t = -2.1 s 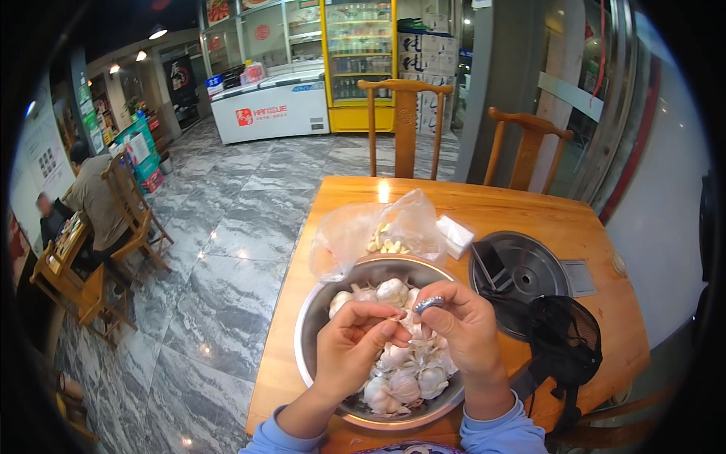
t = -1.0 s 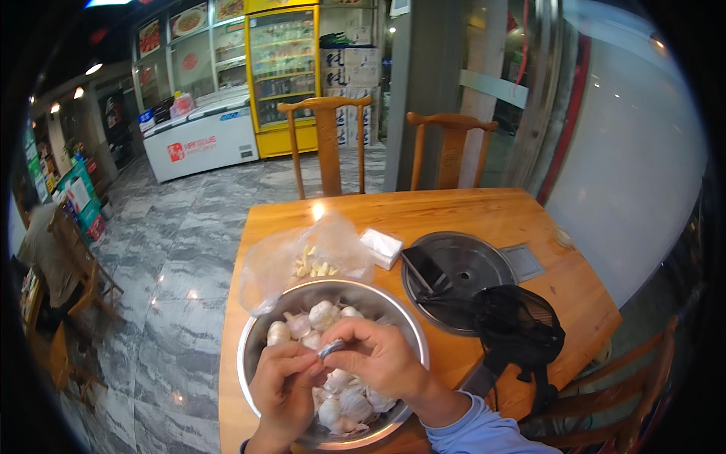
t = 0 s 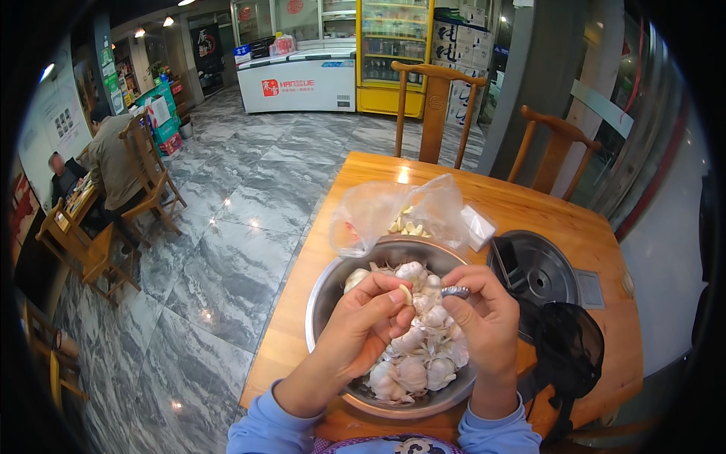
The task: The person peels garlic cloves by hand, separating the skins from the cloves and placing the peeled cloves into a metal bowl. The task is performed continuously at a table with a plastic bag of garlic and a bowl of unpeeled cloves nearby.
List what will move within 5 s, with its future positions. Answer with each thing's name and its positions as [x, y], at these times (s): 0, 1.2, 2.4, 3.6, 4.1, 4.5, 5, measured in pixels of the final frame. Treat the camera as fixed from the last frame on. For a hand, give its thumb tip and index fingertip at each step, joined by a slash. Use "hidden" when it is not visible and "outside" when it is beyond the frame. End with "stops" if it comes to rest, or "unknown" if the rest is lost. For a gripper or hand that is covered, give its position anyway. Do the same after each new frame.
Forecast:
small garlic clove: [406, 295] [418, 302] [418, 297] [424, 302] [429, 304] [418, 296] [425, 308]
small metal peeling knife: [455, 292] [441, 300] [453, 291] [448, 300] [477, 287] [459, 289] [444, 301]
left hand: [399, 292]/[403, 286] [413, 302]/[409, 295] [415, 300]/[415, 288] [417, 304]/[418, 285] [424, 315]/[430, 289] [419, 311]/[426, 285] [418, 318]/[425, 299]
right hand: [446, 301]/[452, 291] [436, 309]/[436, 296] [443, 304]/[449, 292] [441, 311]/[445, 295] [465, 295]/[476, 280] [450, 297]/[456, 290] [444, 307]/[440, 303]

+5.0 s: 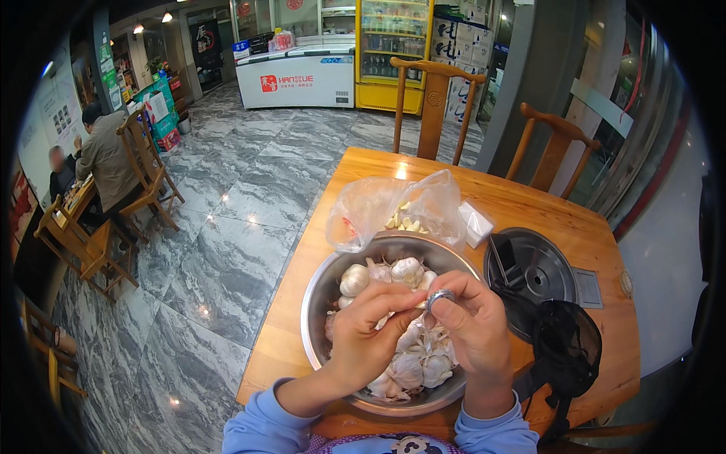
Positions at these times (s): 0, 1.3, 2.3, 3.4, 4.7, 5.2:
small garlic clove: [421, 304] [409, 291] [422, 301] [418, 301] [408, 292] [419, 304]
small metal peeling knife: [440, 297] [447, 286] [441, 295] [435, 294] [461, 283] [438, 298]
left hand: [413, 315]/[421, 296] [405, 298]/[410, 284] [401, 309]/[424, 285] [404, 309]/[425, 285] [407, 299]/[410, 279] [417, 312]/[416, 293]
right hand: [440, 304]/[436, 300] [441, 294]/[440, 282] [436, 304]/[431, 291] [434, 299]/[429, 292] [454, 293]/[453, 286] [432, 308]/[430, 296]

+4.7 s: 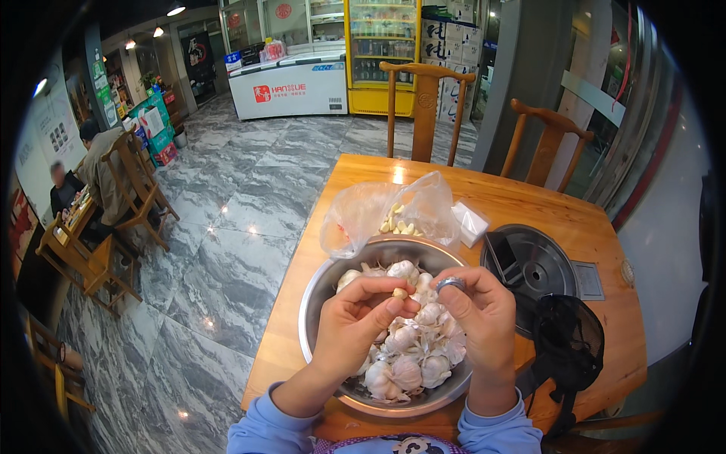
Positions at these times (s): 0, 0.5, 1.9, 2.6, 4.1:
small garlic clove: [399, 294] [410, 305] [406, 300] [407, 310] [401, 310]
small metal peeling knife: [450, 283] [428, 298] hidden hidden hidden
left hand: [398, 301]/[401, 282] [409, 314]/[406, 295] [392, 300]/[400, 288] [393, 299]/[406, 323] [400, 313]/[401, 322]
right hand: [443, 293]/[443, 286] [423, 309]/[420, 298] [415, 309]/[416, 296] [416, 308]/[417, 308] [409, 315]/[409, 306]

